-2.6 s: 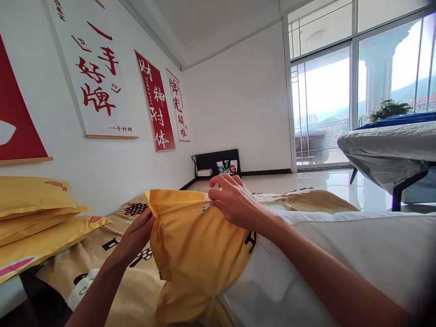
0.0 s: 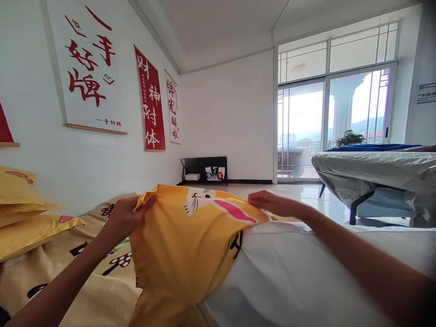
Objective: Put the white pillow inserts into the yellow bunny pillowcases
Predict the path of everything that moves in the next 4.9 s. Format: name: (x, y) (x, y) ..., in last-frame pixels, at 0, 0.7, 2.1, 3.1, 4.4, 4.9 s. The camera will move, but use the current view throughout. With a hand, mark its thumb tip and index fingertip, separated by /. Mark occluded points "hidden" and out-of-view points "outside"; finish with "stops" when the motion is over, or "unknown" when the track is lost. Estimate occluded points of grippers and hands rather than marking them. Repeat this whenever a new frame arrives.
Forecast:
yellow bunny pillowcase: (189, 241) (185, 227) (197, 211) (203, 214) (202, 247) (201, 248)
white pillow insert: (300, 277) (300, 277) (300, 277) (317, 250) (291, 258) (290, 263)
left hand: (158, 202)/(138, 215) (159, 189)/(152, 197) (220, 220)/(225, 213) (238, 210)/(240, 204) outside/(249, 312) (285, 301)/(277, 294)
right hand: (247, 202)/(257, 207) (261, 205)/(273, 214) (283, 190)/(289, 196) (250, 241)/(244, 234) (275, 279)/(262, 269) (249, 267)/(252, 274)

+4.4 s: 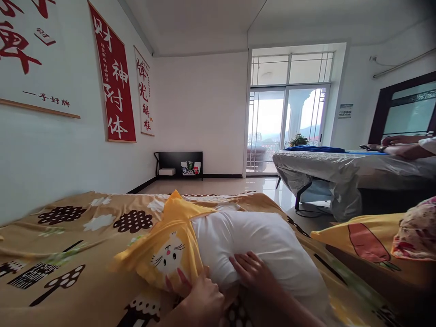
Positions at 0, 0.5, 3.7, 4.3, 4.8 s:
yellow bunny pillowcase: (170, 250) (168, 253) hidden (203, 204) (197, 207)
white pillow insert: (255, 250) (255, 255) hidden (207, 248) (197, 246)
left hand: (226, 321)/(217, 307) (248, 291)/(242, 285) unknown
right hand: (241, 270)/(230, 262) (218, 263)/(221, 269) unknown

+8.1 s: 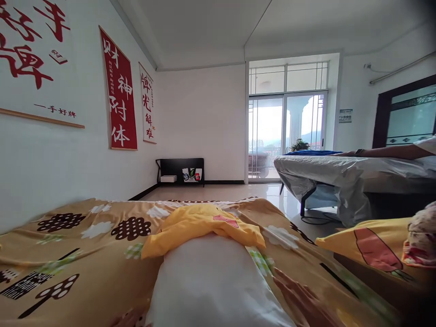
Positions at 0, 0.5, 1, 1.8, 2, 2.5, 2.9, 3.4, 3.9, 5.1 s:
white pillow insert: (210, 286) (212, 250) (207, 244) (207, 262) (208, 265) (207, 262) (204, 258) (205, 260) (203, 257) (201, 252)
left hand: outside/(156, 316) (174, 236)/(180, 227) (181, 222)/(181, 223) (212, 237)/(209, 250) (221, 244)/(217, 255) (207, 229)/(205, 241) (204, 226)/(199, 236) (200, 227)/(199, 234) (182, 221)/(190, 223) (183, 227)/(182, 220)
right hand: (287, 301)/(272, 270) (248, 246)/(241, 232) (231, 236)/(237, 241) (218, 248)/(220, 254) (217, 251)/(224, 258) (217, 238)/(216, 230) (190, 265)/(191, 238) (208, 272)/(191, 248) (214, 270)/(196, 249) (190, 272)/(183, 269)

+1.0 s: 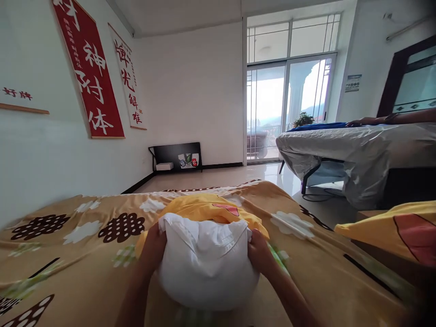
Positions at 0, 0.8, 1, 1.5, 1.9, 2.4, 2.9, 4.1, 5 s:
yellow bunny pillowcase: (204, 208) (204, 208) (204, 208) (204, 208) (204, 208) (204, 208) (204, 208) (199, 215) (197, 216)
white pillow insert: (206, 259) (207, 289) (210, 294) (207, 290) (204, 279) (205, 282) (203, 278) (199, 279) (197, 276)
left hand: (169, 233)/(170, 232) (212, 254)/(210, 272) (226, 263)/(221, 277) (206, 239)/(203, 256) (201, 234)/(196, 247) (197, 234)/(195, 244) (172, 229)/(183, 228) (176, 230)/(175, 221) (173, 230)/(175, 228)
right hand: (239, 245)/(246, 253) (221, 265)/(225, 273) (221, 269)/(231, 280) (220, 255)/(218, 241) (184, 296)/(184, 256) (210, 302)/(185, 268) (218, 298)/(192, 268) (181, 323)/(171, 315) (181, 321)/(170, 312)

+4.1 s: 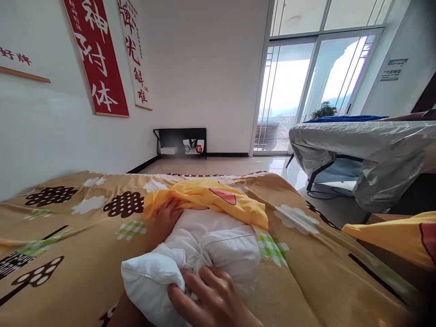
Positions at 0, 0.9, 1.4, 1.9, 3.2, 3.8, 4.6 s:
yellow bunny pillowcase: (204, 197) (203, 198) (206, 198) (196, 199) hidden (184, 201) hidden
white pillow insert: (201, 259) (200, 256) (217, 252) (204, 254) (223, 251) (233, 240) (244, 256)
left hand: (180, 209)/(179, 201) (177, 209)/(178, 207) (188, 217)/(184, 216) (185, 209)/(182, 217) unknown
right hand: (182, 298)/(173, 289) (182, 295)/(172, 286) (242, 257)/(218, 228) (208, 243)/(188, 230) (193, 276)/(192, 238) (207, 230)/(205, 224) (220, 288)/(204, 265)

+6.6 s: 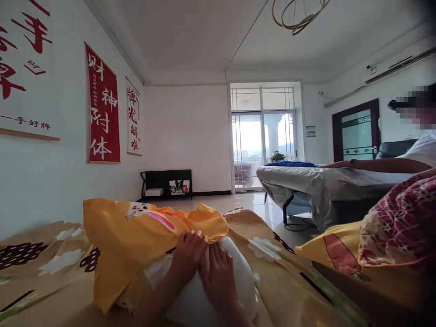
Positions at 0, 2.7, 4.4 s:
yellow bunny pillowcase: (146, 236) (166, 252) (172, 261)
white pillow insert: (211, 282) (208, 268) outside
left hand: (203, 242)/(205, 238) (187, 294)/(185, 293) (182, 273)/(186, 271)
right hand: (204, 263)/(206, 246) (187, 290)/(180, 281) outside

